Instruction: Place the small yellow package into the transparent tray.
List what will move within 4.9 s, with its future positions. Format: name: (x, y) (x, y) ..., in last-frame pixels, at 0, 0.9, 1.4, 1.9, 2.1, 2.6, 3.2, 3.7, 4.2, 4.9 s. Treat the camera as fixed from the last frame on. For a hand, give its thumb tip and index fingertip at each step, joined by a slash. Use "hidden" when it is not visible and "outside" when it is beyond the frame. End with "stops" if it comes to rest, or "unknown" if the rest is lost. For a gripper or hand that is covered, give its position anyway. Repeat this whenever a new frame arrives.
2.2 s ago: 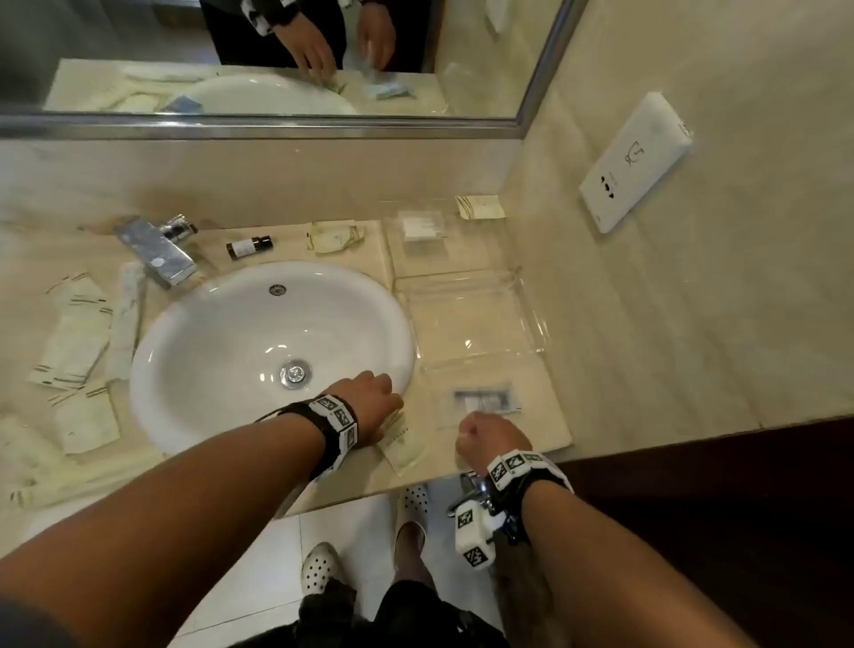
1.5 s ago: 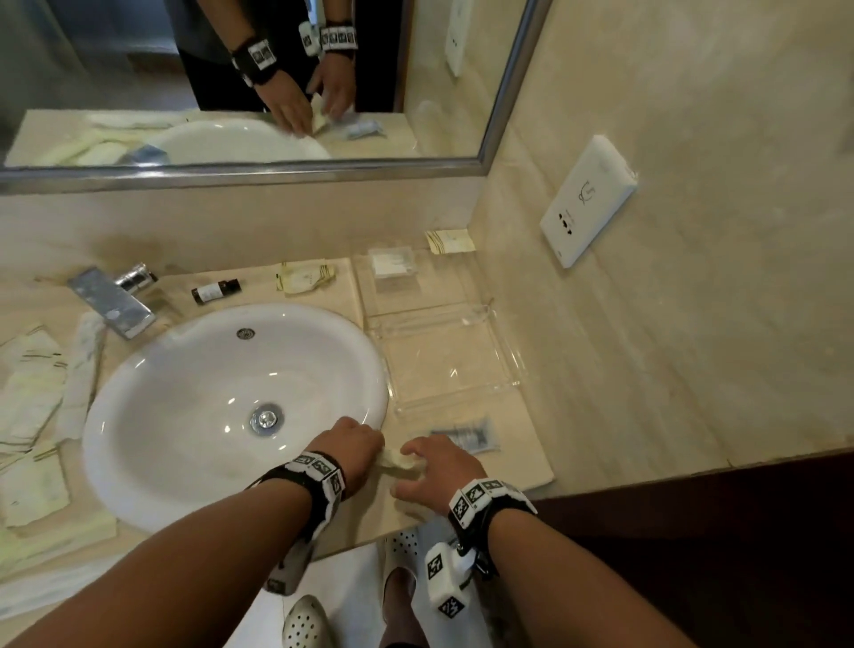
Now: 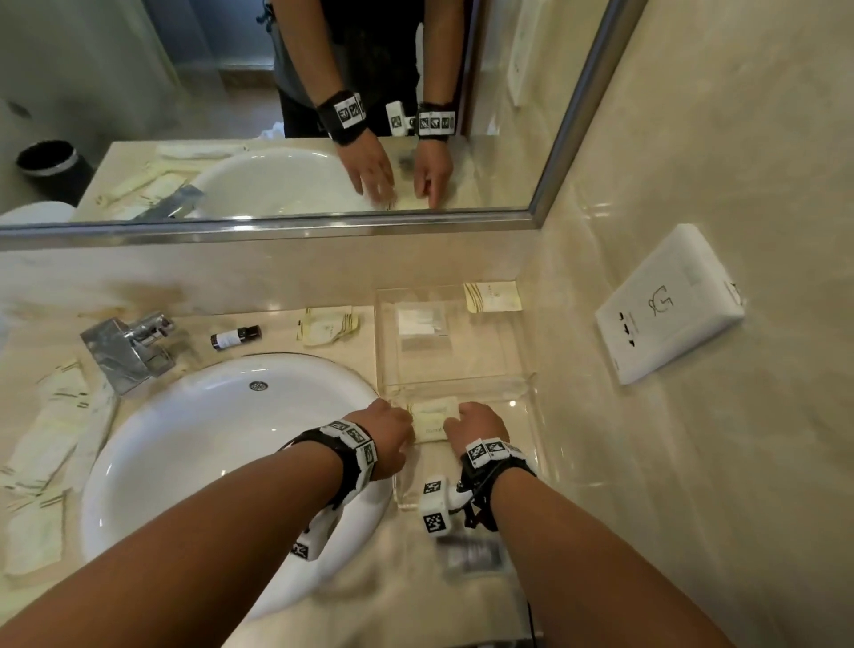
small yellow striped packet: (492, 297) (492, 297) (492, 297) (492, 297) (498, 299) (460, 298) (429, 308) (429, 310) (403, 305) (412, 337)
crumpled small yellow packet: (328, 326) (328, 326) (328, 326) (328, 326) (328, 326) (328, 326) (335, 322) (337, 318) (358, 305) (402, 341)
left hand: (402, 451)/(410, 437) (411, 389)/(418, 363) (404, 358)/(407, 325) (410, 368)/(425, 332) (411, 368)/(426, 333) (404, 365)/(419, 329) (338, 360)/(349, 351) (334, 353)/(347, 318) (339, 314)/(342, 270) (413, 367)/(404, 338)
right hand: (451, 422)/(455, 421) (475, 374)/(470, 363) (456, 348)/(459, 312) (453, 331)/(468, 312) (456, 329)/(473, 308) (437, 327)/(445, 300) (409, 339)/(415, 311) (408, 343)/(411, 319) (415, 312)/(408, 305) (422, 341)/(422, 323)

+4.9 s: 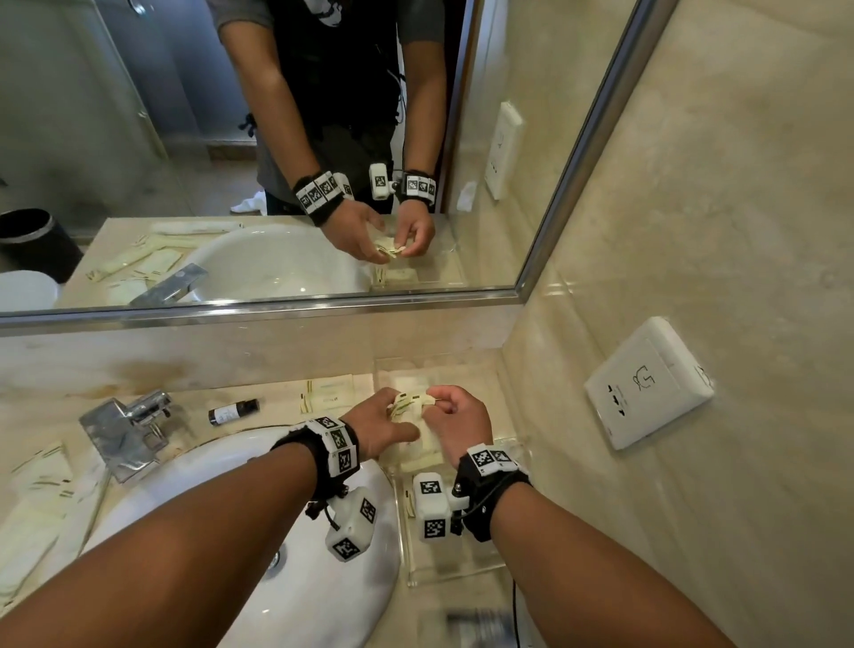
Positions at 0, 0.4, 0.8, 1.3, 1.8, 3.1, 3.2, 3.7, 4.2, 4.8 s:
small yellow striped packet: (414, 405) (410, 410) (415, 434) (418, 428) (418, 437) (426, 453) (432, 456) (446, 490) (436, 485) (424, 497)
crumpled small yellow packet: (404, 409) (401, 412) (408, 450) (413, 442) (412, 447) (422, 461) (428, 465) (440, 497) hidden hidden
left hand: (422, 437)/(410, 408) (413, 425)/(409, 417) (408, 427)/(384, 419) (402, 439)/(401, 409) (410, 404)/(406, 423) (420, 460)/(421, 441) (420, 468)/(426, 443) (417, 489)/(425, 475) (415, 541)/(434, 523) (396, 475)/(403, 468)
right hand: (426, 410)/(426, 392) (416, 416)/(424, 398) (422, 428)/(423, 422) (430, 425)/(432, 398) (432, 431)/(426, 409) (433, 453)/(438, 422) (442, 453)/(443, 426) (461, 481)/(464, 465) (450, 476)/(457, 475) (447, 445)/(444, 456)

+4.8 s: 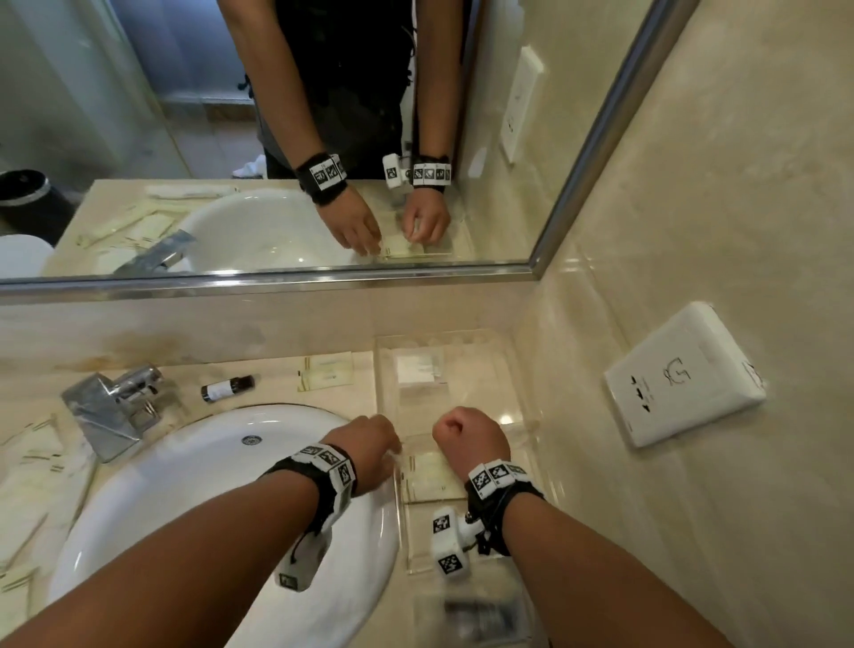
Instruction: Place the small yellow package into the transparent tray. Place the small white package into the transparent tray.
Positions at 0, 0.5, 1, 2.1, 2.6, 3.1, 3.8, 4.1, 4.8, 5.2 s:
flat small yellow packet: (326, 370) (326, 370) (336, 370) (346, 381) (402, 414) (431, 446) (432, 481) hidden hidden hidden
small white packet: (418, 367) (418, 367) (403, 369) (378, 381) (416, 419) (436, 447) (433, 472) (431, 475) (434, 477) (426, 468)
left hand: (393, 458)/(400, 451) (320, 408)/(330, 386) (312, 387)/(330, 363) (344, 381)/(347, 369) (401, 421)/(404, 395) (424, 440)/(411, 434) (416, 492)/(425, 469) (417, 531)/(435, 507) (405, 521)/(429, 503) (377, 511)/(390, 480)
right hand: (447, 428)/(444, 440) (405, 387)/(406, 349) (396, 375)/(407, 344) (371, 362)/(384, 381) (416, 406)/(418, 390) (450, 438)/(458, 437) (453, 462)/(457, 449) (449, 457)/(454, 445) (444, 484)/(447, 473) (426, 450)/(425, 444)

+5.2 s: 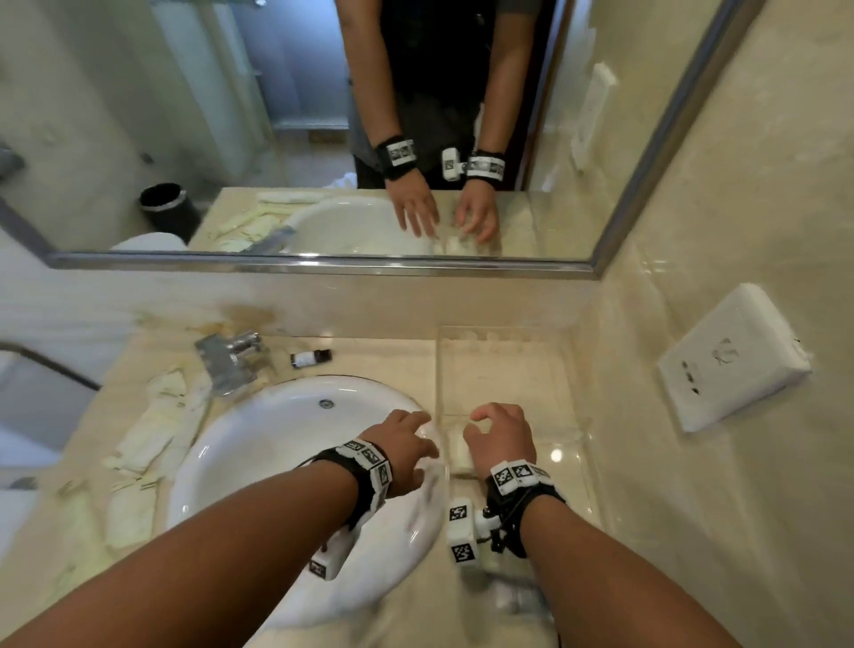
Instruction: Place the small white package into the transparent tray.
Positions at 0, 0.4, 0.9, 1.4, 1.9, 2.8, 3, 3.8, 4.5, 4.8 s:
small pale yellow packet: hidden (160, 387) (160, 387) (160, 387) (160, 387) (146, 414) (144, 418) (152, 375) (112, 485) (131, 487)
small pale yellow packet: (147, 436) (147, 436) (147, 436) (147, 436) (132, 442) (137, 456) (141, 453) (145, 423) (106, 443) (118, 443)
small pale yellow packet: (132, 513) (132, 513) (132, 513) (132, 513) (132, 513) (132, 513) (132, 513) (136, 463) (82, 462) (85, 461)
left hand: (422, 472)/(436, 449) (293, 457)/(301, 434) (77, 510)/(92, 485) outside/(1, 520) (86, 496)/(78, 463) (116, 503)/(117, 432) (109, 507)/(117, 426) (95, 475)/(108, 460) (51, 441)/(45, 458) (71, 430)/(78, 443)
right hand: (470, 427)/(471, 422) (355, 432)/(350, 427) (182, 485)/(184, 478) (144, 511)/(154, 495) (128, 461)/(136, 438) (148, 430)/(154, 407) (143, 421)/(144, 410) (134, 392)/(140, 379) (98, 459)/(95, 442) (114, 461)/(109, 443)

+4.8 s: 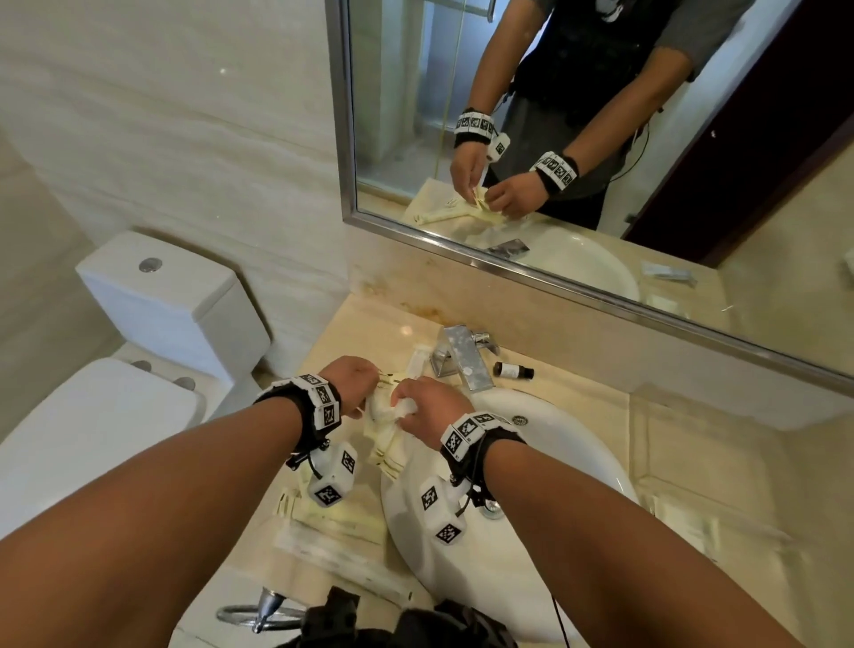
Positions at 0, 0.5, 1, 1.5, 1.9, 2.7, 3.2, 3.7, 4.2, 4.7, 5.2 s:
small pale yellow packet: (391, 444) (407, 442) (445, 443) (510, 377) (552, 417) (729, 480) (691, 479) (704, 500) (725, 548) (741, 547) (740, 552)
small pale yellow packet: (383, 398) (401, 393) (441, 388) (482, 393) (538, 419) (653, 461) (677, 482) (696, 505) (717, 551) (731, 552) (737, 558)
small pale yellow packet: (378, 409) (396, 404) (440, 401) (488, 411) (554, 441) (679, 475) (702, 493) (719, 516) (736, 559) (747, 559) (749, 563)
left hand: (373, 377)/(378, 392) (390, 390)/(396, 386) (428, 397)/(440, 386) (470, 403)/(479, 376) (548, 449)/(561, 395) (660, 471)/(673, 450) (723, 446)/(711, 466) (732, 495)/(720, 477) (733, 581)/(724, 521) (732, 555)/(724, 509) (741, 570)/(743, 554)
right hand: (399, 418)/(393, 399) (422, 411)/(419, 388) (465, 412)/(465, 389) (528, 382)/(533, 378) (577, 417)/(587, 418) (772, 511)/(776, 504) (731, 482)/(734, 484) (745, 514)/(748, 490) (763, 558)/(755, 530) (789, 565)/(801, 541) (789, 566)/(794, 540)

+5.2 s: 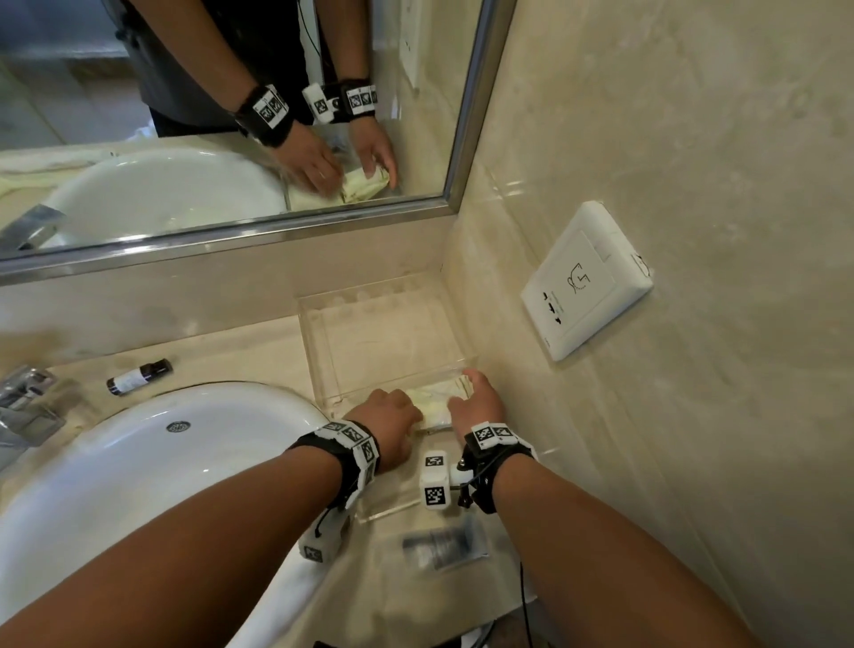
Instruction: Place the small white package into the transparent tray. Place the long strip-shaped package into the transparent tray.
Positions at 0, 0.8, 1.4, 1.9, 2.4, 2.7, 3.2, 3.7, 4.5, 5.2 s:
left hand: (414, 437)/(421, 414) (411, 453)/(428, 424) (409, 452)/(428, 428) (264, 442)/(272, 417) (29, 551)/(44, 545) outside outside outside outside outside
right hand: (459, 397)/(462, 368) (438, 423)/(434, 402) (441, 430)/(433, 404) (298, 430)/(287, 410) (90, 516)/(83, 507) (18, 555)/(18, 543) outside outside outside outside/(4, 526)

